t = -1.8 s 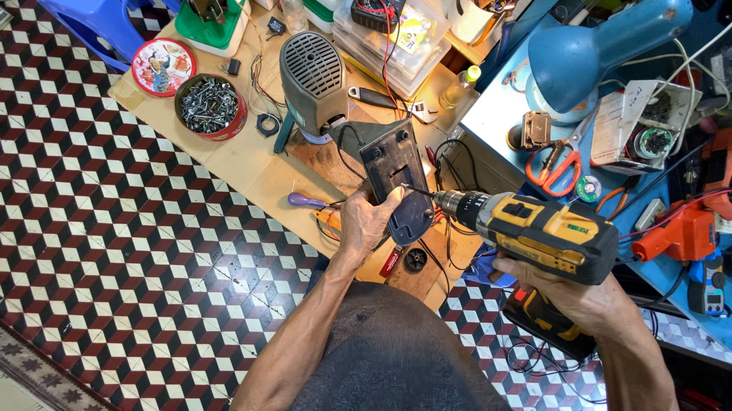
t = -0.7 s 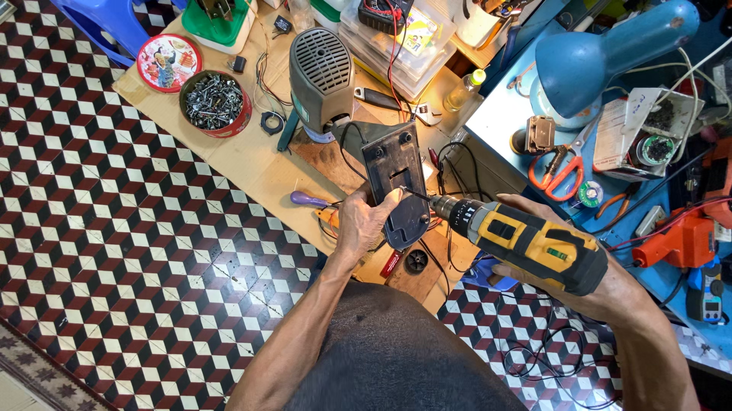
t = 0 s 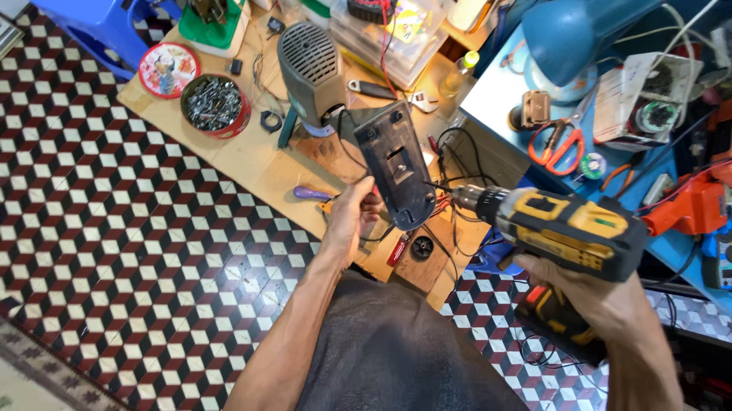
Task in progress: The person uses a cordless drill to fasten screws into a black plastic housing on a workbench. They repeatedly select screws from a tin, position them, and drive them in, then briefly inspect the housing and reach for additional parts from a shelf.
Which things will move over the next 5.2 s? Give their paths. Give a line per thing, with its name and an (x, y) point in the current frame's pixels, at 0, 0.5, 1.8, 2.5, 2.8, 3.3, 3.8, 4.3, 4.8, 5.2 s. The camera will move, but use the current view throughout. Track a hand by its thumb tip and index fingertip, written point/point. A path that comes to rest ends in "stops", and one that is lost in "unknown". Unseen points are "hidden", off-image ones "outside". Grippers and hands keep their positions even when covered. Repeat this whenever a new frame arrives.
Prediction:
yellow and black cordless drill: (563, 232) (559, 277) (547, 317) (534, 324) (525, 316) (524, 314) (522, 303) (522, 293) stops
black plastic housing on a grey fan motor: (396, 166) (407, 153) (407, 153) (407, 153) (407, 153) (407, 153) (407, 153) (395, 164) stops
thin silver screw: hidden (371, 205) (408, 225) (415, 217) (411, 217) (411, 218) (417, 220) (405, 221) stops
left hand: (369, 176)/(377, 189) (368, 207)/(382, 187) (402, 212)/(408, 219) (412, 220)/(424, 221) (407, 223)/(418, 221) (408, 223)/(419, 222) (397, 229)/(410, 230) (408, 225)/(403, 225) (405, 224)/(401, 217) (407, 226)/(403, 218)
right hand: (523, 261)/(527, 230) (518, 295)/(524, 273) (507, 335)/(509, 320) (495, 336)/(502, 314) (486, 333)/(492, 314) (489, 336)/(494, 318) (486, 324)/(490, 301) (484, 311)/(486, 294) stops

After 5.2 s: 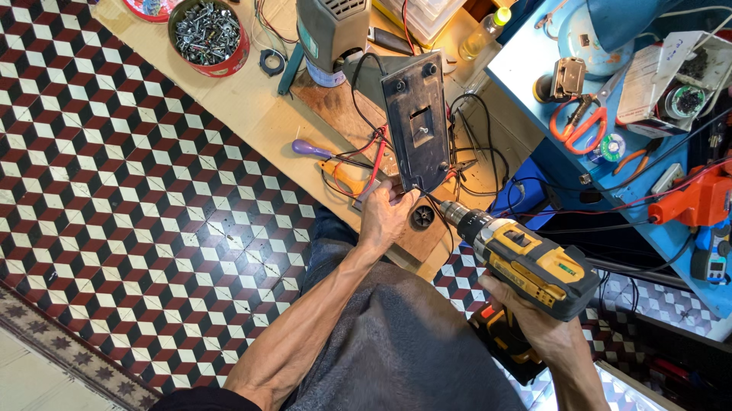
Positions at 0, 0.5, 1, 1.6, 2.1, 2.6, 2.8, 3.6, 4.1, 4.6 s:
yellow and black cordless drill: (530, 267) (531, 268) (528, 269) (528, 269) (534, 268) (567, 286) (555, 258) (495, 154) (510, 137) (510, 137)
black plastic housing on a grey fan motor: (416, 123) (417, 124) (418, 122) (421, 122) (424, 121) (442, 121) (448, 117) (455, 105) (448, 114) (438, 135)
left hand: (416, 192)/(412, 184) (418, 192)/(414, 183) (419, 191)/(415, 184) (419, 191)/(415, 184) (419, 189)/(416, 181) (427, 184)/(418, 180) (428, 179)/(418, 181) (420, 179)/(410, 169) (418, 148)/(413, 136) (431, 153)/(424, 140)
right hand: (491, 286)/(493, 272) (492, 289)/(492, 272) (493, 287)/(494, 271) (489, 289)/(491, 270) (494, 285)/(497, 262) (527, 290)/(529, 279) (519, 260)/(524, 251) (488, 143)/(466, 146) (471, 149)/(460, 158) (444, 134)/(448, 139)

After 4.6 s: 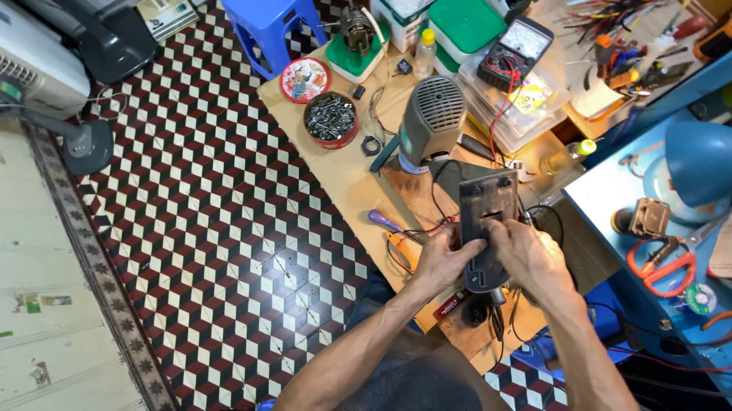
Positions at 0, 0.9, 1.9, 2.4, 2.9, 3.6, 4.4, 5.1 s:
yellow and black cordless drill: (503, 285) (503, 285) (638, 410) (638, 382) (633, 353) (638, 348) (658, 328) (691, 378)
black plastic housing on a grey fan motor: (489, 228) (477, 206) (491, 231) (495, 224) (494, 222) (495, 221) (495, 223) (491, 216)
left hand: (481, 243)/(475, 231) (481, 216)/(468, 205) (512, 240)/(507, 230) (509, 232)/(504, 228) (507, 229)/(504, 225) (508, 231)/(506, 226) (509, 233)/(501, 228) (513, 228)/(499, 223)
right hand: (494, 229)/(498, 234) (545, 270)/(537, 280) (582, 390)/(590, 386) (579, 362)/(583, 355) (578, 340)/(572, 333) (578, 343)/(578, 335) (599, 324)/(596, 319) (628, 362)/(616, 354)

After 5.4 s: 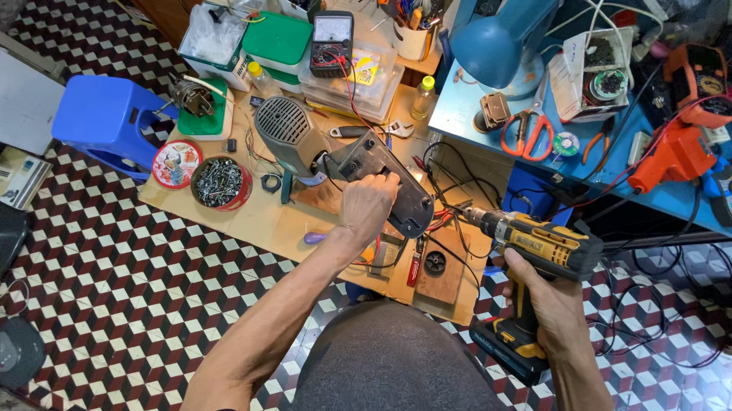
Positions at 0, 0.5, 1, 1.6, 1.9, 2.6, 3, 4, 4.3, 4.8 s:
yellow and black cordless drill: (546, 247) (500, 235) (469, 204) (466, 189) (267, 167) stops
thin silver screw: hidden hidden hidden (400, 202) (392, 214) (246, 247) (229, 230) hidden hidden hidden
left hand: (396, 189)/(389, 187) (396, 191)/(387, 183) (400, 189)/(384, 192) (390, 214)/(394, 202) (390, 225)/(385, 209) (243, 254)/(253, 251) (193, 216)/(195, 212) (208, 211)/(204, 200) (210, 210)/(210, 196) (202, 214)/(200, 203)
right hand: (510, 254)/(510, 246) (485, 235)/(481, 231) (462, 198)/(451, 199) (456, 211)/(459, 211) (467, 226)/(457, 223) (250, 245)/(253, 242) (227, 232)/(231, 235) (219, 218)/(225, 204) (219, 224)/(227, 208) (219, 207)/(221, 197)

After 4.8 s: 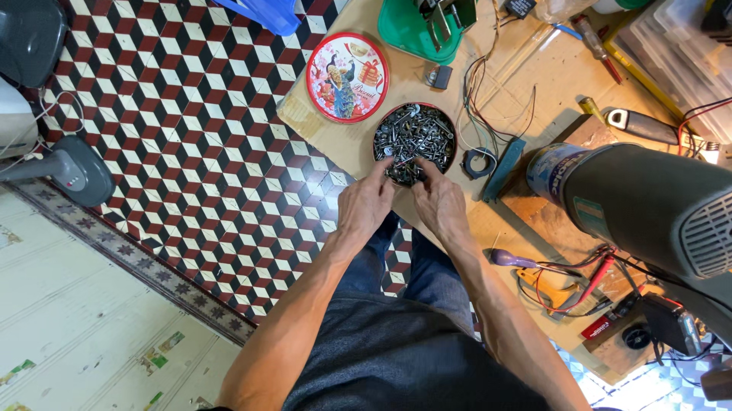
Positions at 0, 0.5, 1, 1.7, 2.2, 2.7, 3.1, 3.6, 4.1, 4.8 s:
left hand: (389, 183)/(388, 158) (382, 181)/(375, 154) (387, 182)/(373, 153) (391, 176)/(380, 167) (392, 180)/(389, 172) (405, 188)/(401, 154) (393, 189)/(388, 161) (395, 197)/(389, 165) (394, 180)/(371, 146) (408, 175)/(383, 145)
right hand: (419, 184)/(417, 158) (415, 186)/(412, 159) (432, 176)/(430, 146) (429, 204)/(431, 176) (430, 205)/(432, 176) (429, 203)/(436, 166) (419, 203)/(423, 165) (419, 207)/(426, 173) (420, 208)/(430, 172) (417, 213)/(427, 173)

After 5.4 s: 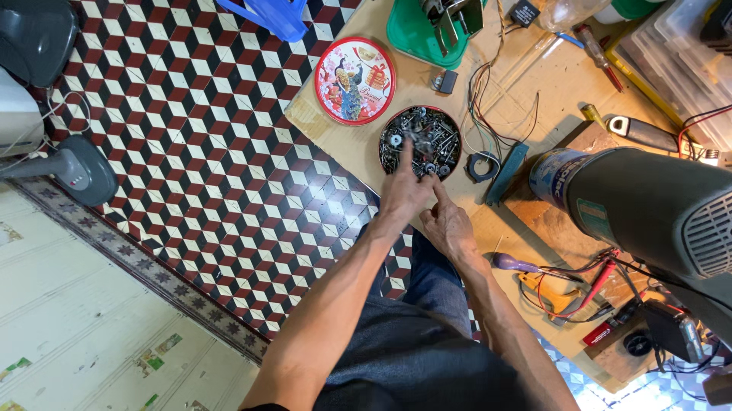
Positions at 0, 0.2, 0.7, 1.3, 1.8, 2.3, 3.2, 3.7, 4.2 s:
left hand: (427, 177)/(399, 138) (433, 178)/(414, 141) (417, 180)/(391, 149) (408, 190)/(388, 159) (418, 190)/(389, 159) (424, 198)/(403, 158) (377, 185)/(370, 164) (395, 160)/(396, 120) (398, 164)/(395, 137)
right hand: (425, 212)/(436, 174) (423, 211)/(432, 176) (425, 212)/(435, 174) (427, 214)/(437, 173) (427, 212)/(436, 173) (429, 209)/(437, 171) (416, 184)/(414, 156) (429, 184)/(420, 150) (431, 153)/(429, 145)

